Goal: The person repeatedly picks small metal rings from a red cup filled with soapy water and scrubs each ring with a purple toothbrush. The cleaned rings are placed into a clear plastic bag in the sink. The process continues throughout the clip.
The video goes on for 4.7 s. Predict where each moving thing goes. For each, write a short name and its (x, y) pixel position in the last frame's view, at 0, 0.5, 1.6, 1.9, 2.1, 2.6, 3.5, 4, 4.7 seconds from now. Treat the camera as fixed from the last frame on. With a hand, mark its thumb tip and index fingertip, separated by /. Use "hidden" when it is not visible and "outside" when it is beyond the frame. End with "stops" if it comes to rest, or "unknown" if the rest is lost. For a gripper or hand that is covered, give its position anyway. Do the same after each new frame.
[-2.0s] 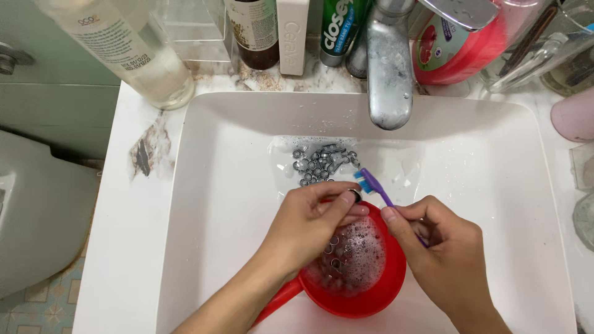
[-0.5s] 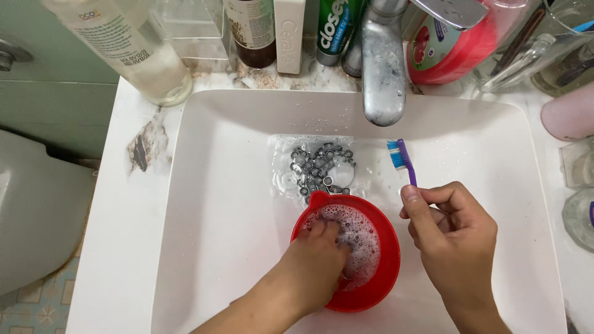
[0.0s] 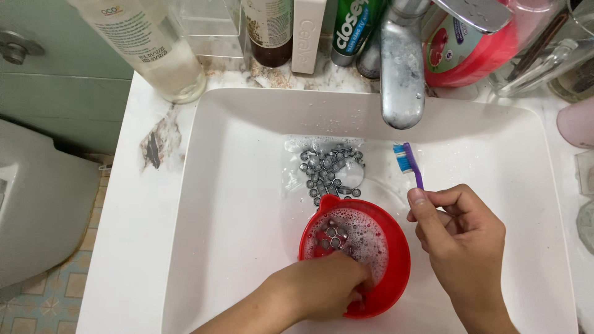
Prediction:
purple toothbrush: (420, 184) (388, 210) (375, 209) (360, 228) (366, 221) (353, 230) (410, 188) (416, 183) (368, 219)
small metal ring: hidden (345, 192) (340, 196) (340, 199) (335, 204) (323, 213) hidden hidden hidden
left hand: (353, 295)/(362, 300) (340, 178)/(361, 175) (327, 170)/(351, 179) (346, 185)/(354, 186) (339, 187)/(354, 182) (304, 170)/(347, 175) (353, 197)/(366, 187) (332, 298)/(349, 282) (328, 175)/(370, 178)
right hand: (415, 197)/(419, 214) (389, 222)/(391, 231) (374, 216)/(386, 231) (360, 237)/(382, 256) (364, 231)/(380, 249) (350, 240)/(372, 257) (407, 204)/(410, 218) (411, 197)/(418, 216) (369, 233)/(381, 250)

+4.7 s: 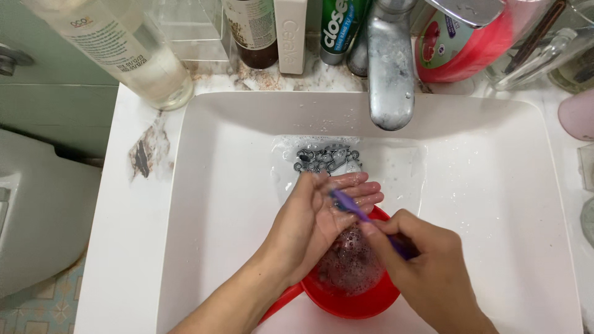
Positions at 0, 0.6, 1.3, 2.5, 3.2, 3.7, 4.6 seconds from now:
purple toothbrush: (366, 219) (363, 215) (355, 223) (408, 194) (412, 187) (425, 186) (389, 215)
small metal ring: (338, 203) (331, 201) (323, 208) hidden hidden hidden hidden
small metal ring: hidden hidden hidden hidden hidden (360, 252) (349, 205)
small metal ring: hidden hidden hidden hidden hidden (351, 251) (338, 212)
small metal ring: hidden hidden hidden hidden hidden (348, 257) (337, 223)
left hand: (323, 176)/(366, 177) (322, 173)/(350, 175) (292, 164)/(345, 169) (340, 194)/(364, 179) (353, 273)/(350, 285) (359, 213)/(379, 234) (343, 194)/(360, 184)
right hand: (367, 233)/(379, 250) (362, 227)/(372, 244) (359, 235)/(372, 253) (405, 212)/(409, 219) (408, 204)/(412, 215) (420, 199)/(425, 220) (390, 225)/(397, 243)

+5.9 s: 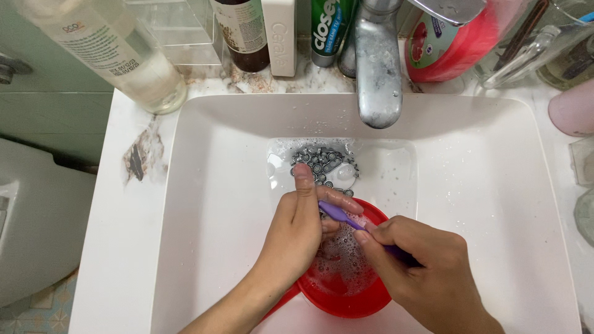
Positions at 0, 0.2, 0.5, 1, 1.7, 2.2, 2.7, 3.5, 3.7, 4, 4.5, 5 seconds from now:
purple toothbrush: (360, 229) (370, 230) (376, 237) (391, 217) (390, 215) (394, 214) (390, 207) (386, 208) stops
small metal ring: hidden hidden hidden (312, 188) (307, 191) (331, 185) (354, 187) (352, 187) (349, 187) (346, 187) (348, 189) (343, 186)
small metal ring: (322, 214) (325, 215) (319, 208) (310, 198) (307, 197) (330, 205) (327, 206) (323, 208) stops
small metal ring: hidden hidden hidden (307, 204) (308, 202) (330, 215) hidden hidden hidden hidden hidden hidden
left hand: (303, 163)/(360, 213) (298, 164)/(362, 222) (303, 163)/(374, 237) (307, 167)/(345, 169) (290, 161)/(324, 155) (329, 187)/(354, 169) (346, 205)/(372, 205) (351, 191)/(359, 176) (349, 189)/(370, 190) (347, 190)/(368, 185) (348, 195)/(367, 190) (347, 189)/(368, 188)
right hand: (362, 239)/(371, 255) (370, 238)/(383, 254) (378, 247)/(396, 258) (392, 223)/(404, 236) (390, 223)/(401, 235) (393, 221)/(399, 228) (387, 215)/(396, 225) (384, 219)/(392, 241) (382, 219)/(386, 230) (378, 223)/(385, 233) (382, 217)/(389, 228) (382, 221)/(388, 232)

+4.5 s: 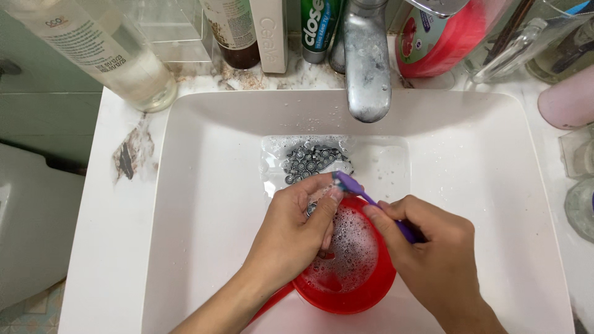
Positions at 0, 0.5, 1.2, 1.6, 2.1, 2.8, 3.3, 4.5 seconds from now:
purple toothbrush: (373, 204) (373, 206) (394, 196) (376, 211) (377, 207) (381, 202) (383, 201) (368, 201)
small metal ring: (311, 209) (310, 206) (323, 198) (323, 196) (328, 188) (325, 190) hidden hidden
left hand: (337, 191)/(357, 185) (336, 185)/(358, 184) (324, 186)/(335, 163) (316, 181)/(341, 166) (329, 196)/(350, 165) (320, 183)/(337, 177) (334, 184)/(350, 170) (350, 191)/(376, 180)
right hand: (372, 212)/(379, 224) (372, 216)/(378, 227) (388, 209)/(394, 216) (377, 223)/(380, 229) (377, 220)/(379, 225) (380, 217)/(383, 221) (381, 216)/(384, 219) (369, 218)/(377, 237)

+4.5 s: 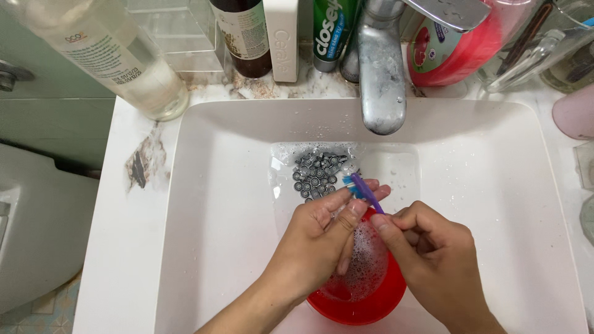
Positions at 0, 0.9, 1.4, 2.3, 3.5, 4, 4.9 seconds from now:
purple toothbrush: (380, 210) (391, 208) (396, 207) (393, 212) (392, 210) (406, 200) (409, 200)
small metal ring: hidden (312, 216) (348, 189) (359, 192) hidden hidden hidden
left hand: (362, 200)/(387, 189) (299, 165)/(321, 173) (343, 191)/(356, 171) (352, 203)/(353, 164) (323, 178)/(309, 157) (344, 279)/(357, 246) (352, 219)/(364, 219)
right hand: (380, 226)/(388, 246) (390, 223)/(395, 240) (392, 223)/(400, 239) (387, 223)/(395, 234) (386, 222)/(394, 228) (401, 212)/(407, 223) (403, 213)/(409, 224)

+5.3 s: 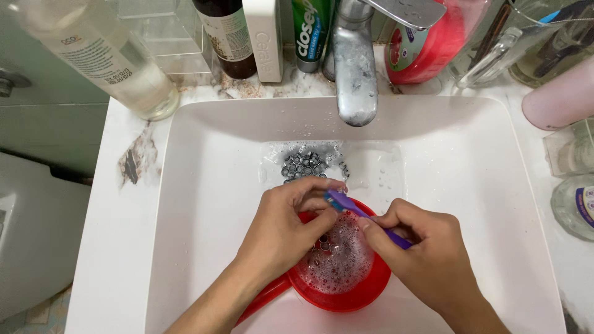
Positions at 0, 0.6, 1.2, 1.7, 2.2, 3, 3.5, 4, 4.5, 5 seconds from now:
purple toothbrush: (366, 218) (376, 208) (372, 208) (368, 210) (367, 210) (370, 207) (368, 207) (363, 208) (378, 196) (388, 191)
small metal ring: hidden (332, 186) (330, 184) (326, 215) (332, 203) (330, 190) (329, 191) hidden hidden hidden
left hand: (338, 211)/(347, 188) (335, 195)/(342, 176) (333, 192)/(338, 177) (324, 184)/(336, 194) (335, 210)/(335, 163) (330, 197)/(330, 167) (323, 197)/(329, 167) (329, 195)/(326, 167) (306, 182)/(293, 163) (328, 283)/(348, 252)
right hand: (363, 226)/(388, 250) (375, 214)/(396, 245) (370, 215)/(389, 245) (365, 219)/(372, 236) (366, 219)/(380, 240) (369, 217)/(379, 233) (366, 218)/(375, 232) (361, 219)/(365, 228) (376, 208)/(378, 218) (385, 203)/(391, 219)

